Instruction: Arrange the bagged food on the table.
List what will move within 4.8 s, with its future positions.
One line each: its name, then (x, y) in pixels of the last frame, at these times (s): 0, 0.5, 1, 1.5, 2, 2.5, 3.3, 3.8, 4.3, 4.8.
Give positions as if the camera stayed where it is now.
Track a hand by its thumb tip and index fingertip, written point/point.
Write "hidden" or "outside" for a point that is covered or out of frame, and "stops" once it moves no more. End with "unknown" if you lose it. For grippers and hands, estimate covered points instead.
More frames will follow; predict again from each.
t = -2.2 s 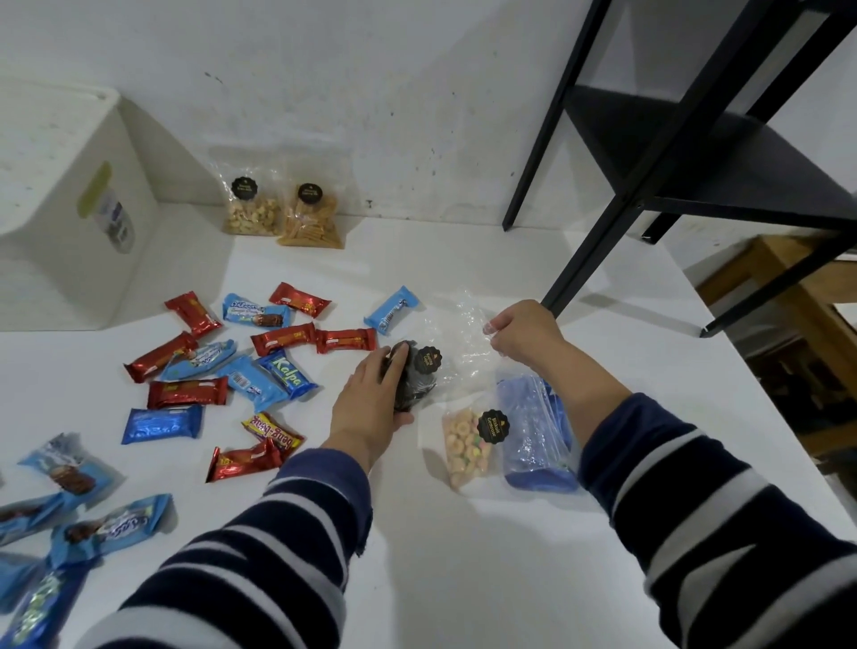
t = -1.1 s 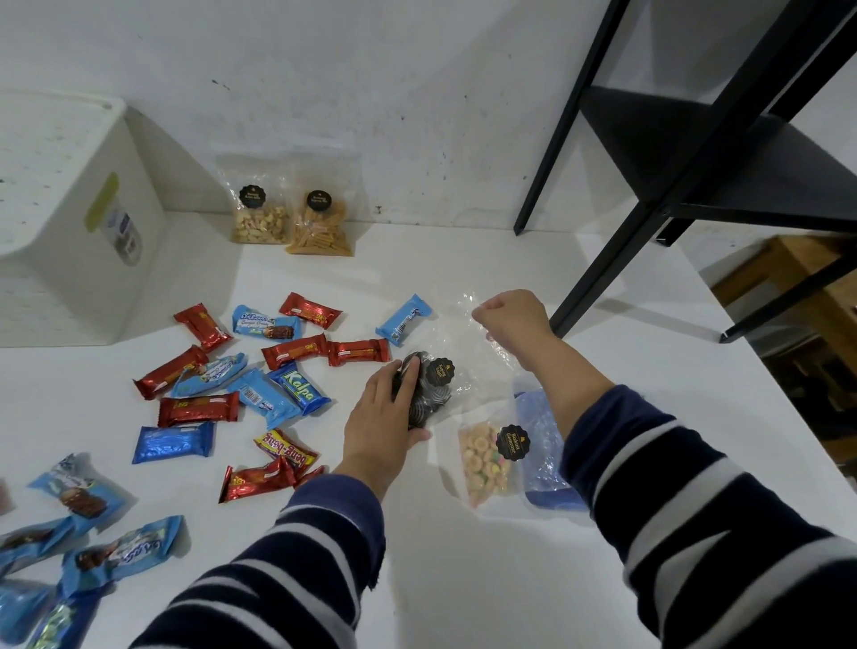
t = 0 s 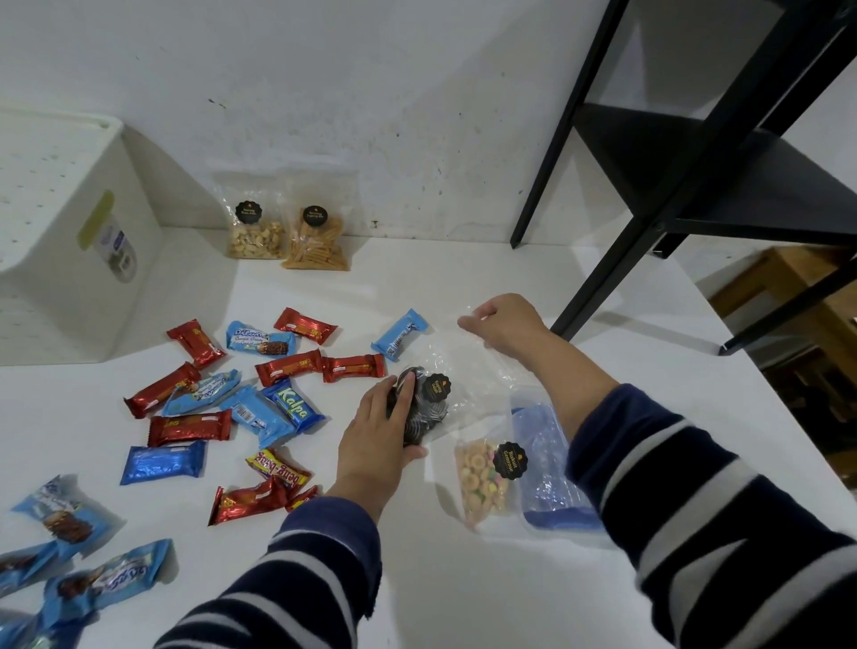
clear bag of dark snacks: (437, 391) (435, 392) (435, 391) (431, 401) (431, 404) (407, 384) (366, 231) (372, 244) stops
left hand: (428, 438)/(405, 366) (425, 439)/(405, 366) (426, 443)/(405, 367) (444, 325)/(450, 346) (446, 330)/(453, 349) (401, 305)/(411, 330) (343, 374)/(332, 350) (347, 372)/(332, 340) (469, 422)/(447, 369) (540, 524)/(489, 424)
right hand: (462, 316)/(474, 321) (508, 353)/(499, 355) (519, 364)/(493, 356) (472, 368)/(459, 351) (477, 341)/(469, 347) (414, 399)/(412, 359) (385, 241)/(376, 204) (395, 259)/(396, 230) (516, 379)/(507, 358) (583, 478)/(570, 471)

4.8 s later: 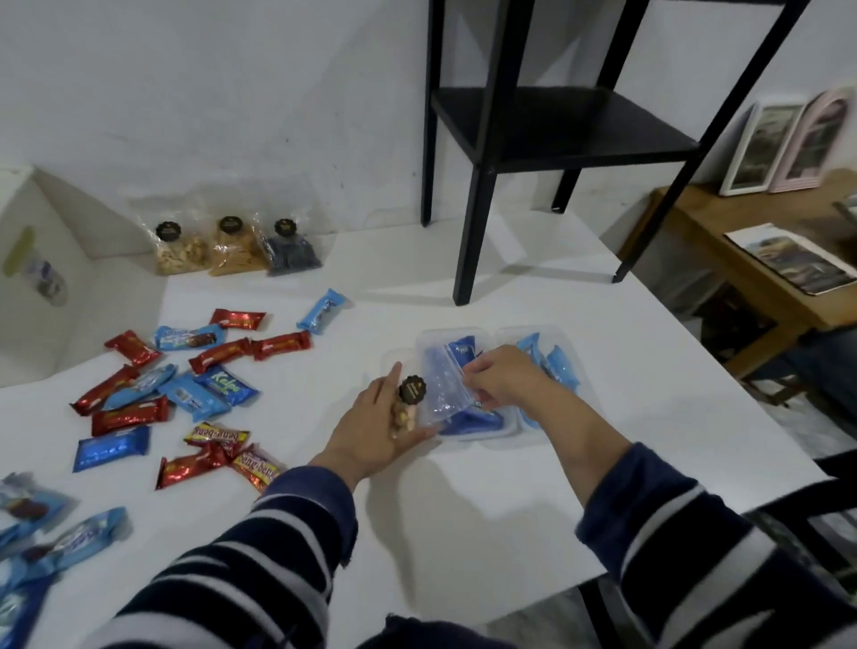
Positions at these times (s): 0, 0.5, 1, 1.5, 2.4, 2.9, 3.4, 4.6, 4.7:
clear bag of pastel snacks: (416, 396) (401, 402) (387, 405) (384, 404) stops
left hand: (439, 426)/(396, 361) (400, 450)/(371, 371) (389, 449)/(354, 375) (391, 448)/(350, 378) (390, 451)/(350, 380) (389, 450)/(350, 380) (390, 450)/(349, 380) (391, 442)/(348, 381) (391, 442)/(348, 381)
right hand: (472, 384)/(464, 382) (452, 372)/(444, 373) (433, 365)/(438, 379) (419, 359)/(419, 374) (404, 348)/(403, 361) (391, 346)/(390, 356) (382, 337)/(379, 342) (432, 367)/(422, 363) (429, 369)/(427, 370)

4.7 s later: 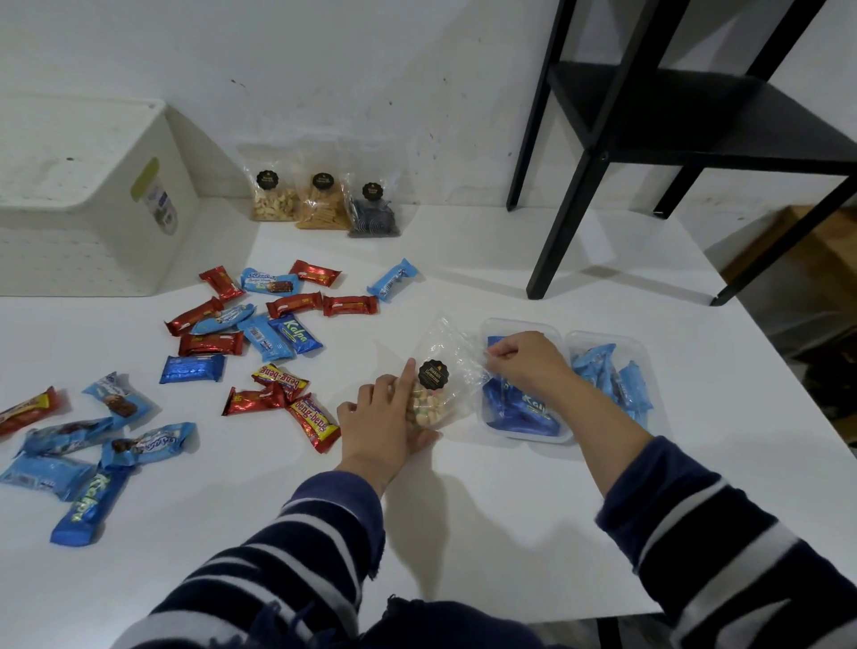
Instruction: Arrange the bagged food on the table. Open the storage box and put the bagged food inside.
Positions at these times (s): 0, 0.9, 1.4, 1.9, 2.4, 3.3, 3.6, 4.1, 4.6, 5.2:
clear bag of pastel snacks: (434, 383) (435, 383) (433, 384) (427, 359) (416, 378) (434, 282) (434, 221) (417, 205) stops
left hand: (438, 424)/(408, 355) (440, 426)/(409, 355) (440, 429)/(408, 357) (430, 360)/(398, 338) (422, 317)/(423, 326) (384, 338)/(372, 310) (390, 343)/(383, 319) (396, 360)/(385, 326) (338, 335)/(355, 323) outside
right hand: (491, 359)/(488, 361) (462, 335)/(461, 340) (450, 318)/(447, 324) (456, 331)/(454, 335) (447, 323)/(440, 327) (461, 286)/(440, 248) (459, 222)/(436, 187) (423, 201)/(422, 166) (331, 243)/(333, 225) (37, 215)/(72, 188)

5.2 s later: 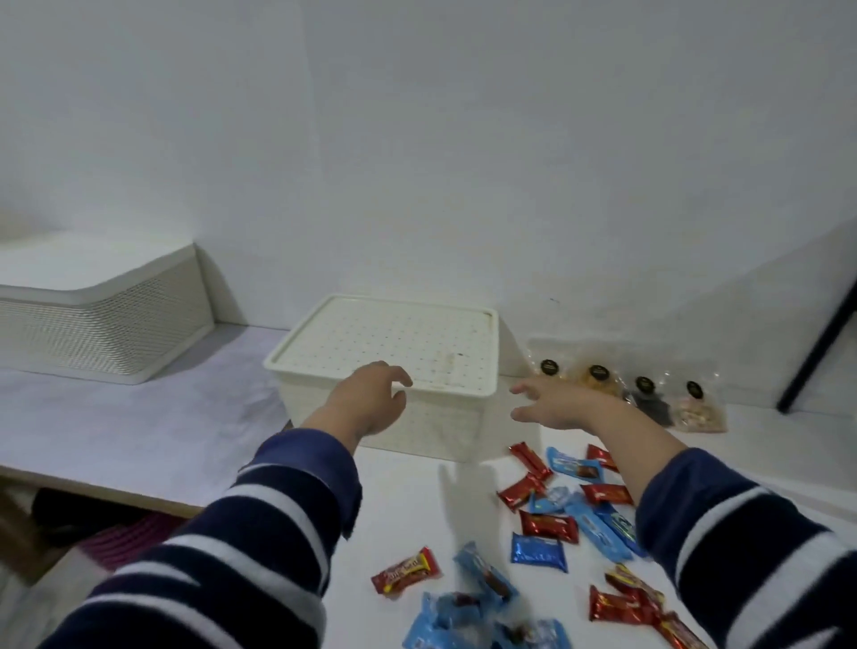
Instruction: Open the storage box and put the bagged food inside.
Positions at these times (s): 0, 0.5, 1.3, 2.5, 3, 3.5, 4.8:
white perforated storage box lid: (395, 343) (408, 360) (367, 380) (290, 522) (292, 498) stops
left hand: (401, 386)/(410, 379) (351, 346)/(325, 336) (263, 371)/(242, 341) (192, 513)/(183, 473) (234, 427)/(246, 411) (452, 375)/(465, 367) (541, 385)/(546, 362)
right hand: (509, 411)/(509, 387) (457, 348)/(485, 335) (392, 393)/(452, 359) (313, 551)/(370, 511) (357, 493)/(400, 471) (523, 453)/(552, 439) (593, 394)/(599, 369)

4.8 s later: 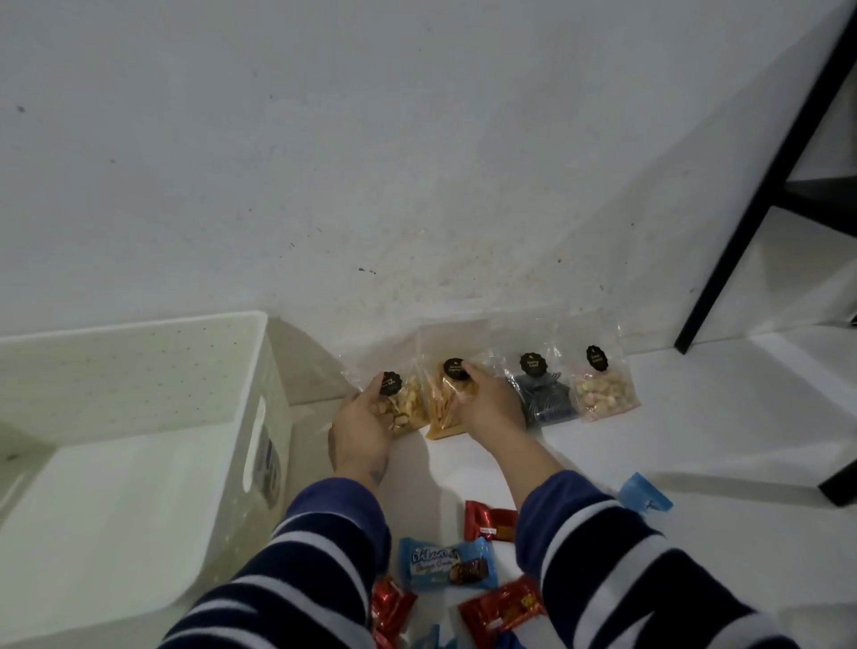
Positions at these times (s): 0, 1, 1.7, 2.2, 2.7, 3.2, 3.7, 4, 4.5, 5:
clear bag of dark snacks: (541, 384) (541, 384) (541, 384) (541, 384) (541, 384) (541, 384) (528, 383) (448, 325) (101, 378) (173, 428)
clear bag of pastel snacks: (600, 377) (600, 377) (600, 377) (600, 377) (600, 377) (600, 380) (593, 375) (535, 326) (192, 343) (219, 428)
clear bag of pale nuts: (395, 399) outside (27, 453) (11, 457) outside stops
clear bag of orange snacks: (451, 388) (118, 382) (93, 454) (103, 455) stops
left hand: (378, 412)/(380, 370) outside (11, 454)/(34, 432) outside/(7, 398) (370, 361)/(391, 340) (545, 398)/(512, 350) (521, 400)/(495, 344) (438, 344)/(407, 272) (89, 399)/(46, 324) (130, 456)/(146, 384)
right hand: (458, 403)/(461, 359) (120, 396)/(133, 316) (97, 469)/(112, 416) (81, 419)/(110, 373) (468, 366)/(462, 342) (619, 375)/(615, 345) (632, 363)/(604, 333) (584, 303)/(553, 272) (243, 309)/(216, 265) (225, 429)/(245, 383)

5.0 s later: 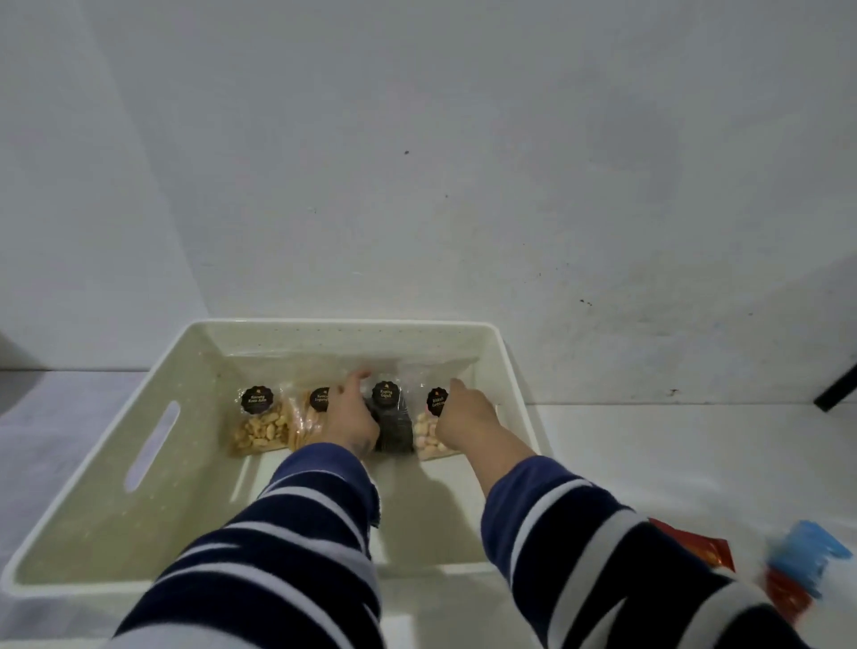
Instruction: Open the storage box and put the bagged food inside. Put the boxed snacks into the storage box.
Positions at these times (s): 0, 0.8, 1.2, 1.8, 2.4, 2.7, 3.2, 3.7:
clear bag of dark snacks: (388, 411) (401, 431) stops
clear bag of pastel snacks: (435, 418) (460, 422) stops
left hand: (361, 430)/(369, 369) (669, 434)/(652, 404) outside outside outside outside outside outside
right hand: (449, 420)/(452, 381) (825, 499)/(779, 459) outside outside outside outside outside outside

